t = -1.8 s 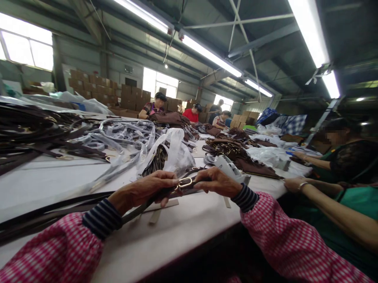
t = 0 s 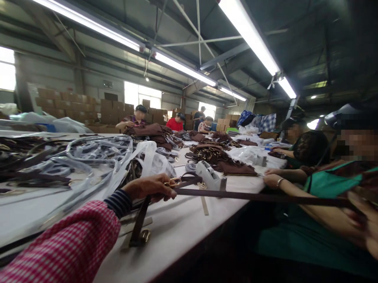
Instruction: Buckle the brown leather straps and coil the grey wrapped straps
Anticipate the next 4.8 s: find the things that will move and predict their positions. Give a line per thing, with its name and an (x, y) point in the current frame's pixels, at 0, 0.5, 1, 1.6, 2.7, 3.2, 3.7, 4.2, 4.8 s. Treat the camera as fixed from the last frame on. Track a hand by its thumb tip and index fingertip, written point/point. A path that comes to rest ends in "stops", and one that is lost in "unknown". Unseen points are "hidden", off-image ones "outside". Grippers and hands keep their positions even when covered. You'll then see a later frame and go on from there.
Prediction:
brown leather strap with gold buckle: (189, 192) (153, 208) (160, 212) (158, 210) (168, 207) (164, 193) (158, 184) (160, 198) (167, 204)
left hand: (178, 196)/(171, 199) (141, 205)/(135, 204) (164, 217)/(159, 218) unknown

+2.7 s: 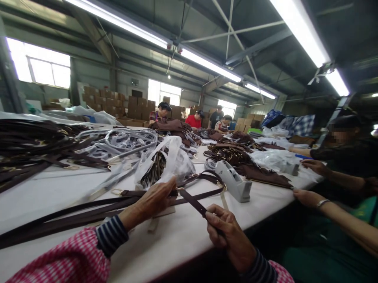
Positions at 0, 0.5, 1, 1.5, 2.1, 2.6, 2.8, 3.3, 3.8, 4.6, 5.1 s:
brown leather strap with gold buckle: (192, 201) (190, 187) (186, 178) (187, 192) (193, 199) (195, 203) (195, 205) (196, 205) (195, 205) (193, 204) (193, 201)
left hand: (174, 198)/(173, 193) (185, 179)/(187, 179) (185, 169)/(191, 170) (192, 185)/(189, 192) (200, 212)/(190, 217) (198, 204)/(201, 207) (197, 204)/(201, 208) (200, 202)/(202, 204) (196, 204)/(200, 205) (190, 208)/(189, 202) (188, 202)/(190, 193)
right hand: (205, 211)/(207, 218) (198, 197)/(199, 204) (186, 172)/(185, 175) (179, 163)/(188, 172) (193, 174)/(194, 182) (199, 180)/(197, 188) (201, 182)/(200, 188) (201, 182)/(200, 188) (193, 188)/(195, 197) (206, 181)/(205, 190) (200, 205)/(206, 213)

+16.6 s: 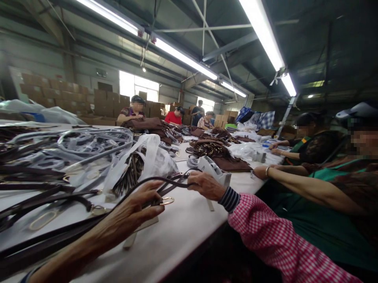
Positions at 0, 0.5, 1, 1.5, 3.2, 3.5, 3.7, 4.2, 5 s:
brown leather strap with gold buckle: (165, 181) (153, 190) (149, 189) (187, 201) (169, 210) (165, 211) (161, 200) (168, 182) (180, 197)
left hand: (165, 204)/(162, 207) (156, 200)/(151, 199) unknown
right hand: (189, 187)/(190, 190) (163, 191)/(164, 191) (220, 186)/(223, 185) (211, 193)/(208, 196) (185, 218)/(187, 224) (173, 217)/(173, 219) (168, 201)/(171, 210) (183, 204)/(182, 208) (181, 187)/(176, 187)

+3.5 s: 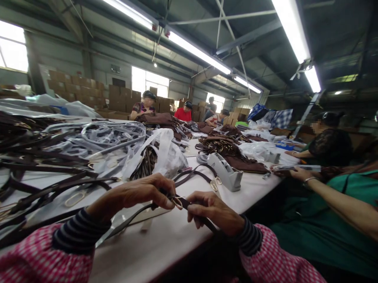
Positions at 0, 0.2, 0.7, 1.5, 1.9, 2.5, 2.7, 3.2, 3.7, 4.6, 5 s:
brown leather strap with gold buckle: (180, 202) (176, 191) (183, 175) (194, 190) (197, 201) (199, 207) (199, 207) (198, 210) (192, 213) (197, 209) (200, 206)
left hand: (172, 211)/(174, 208) (173, 192)/(174, 192) (172, 160)/(175, 165) (196, 187)/(199, 193) (201, 202)/(200, 207) (205, 211)/(198, 215) (207, 211)/(200, 218) (206, 215)/(198, 224) (195, 218)/(191, 223) (202, 205)/(202, 212) (203, 204)/(206, 211)
right hand: (187, 207)/(187, 210) (183, 193)/(185, 201) (197, 197)/(195, 201) (195, 181)/(189, 181) (184, 177)/(188, 184) (200, 180)/(203, 184) (200, 182)/(204, 186) (194, 187)/(197, 194) (186, 194)/(187, 204) (199, 182)/(205, 185) (203, 182)/(207, 186)

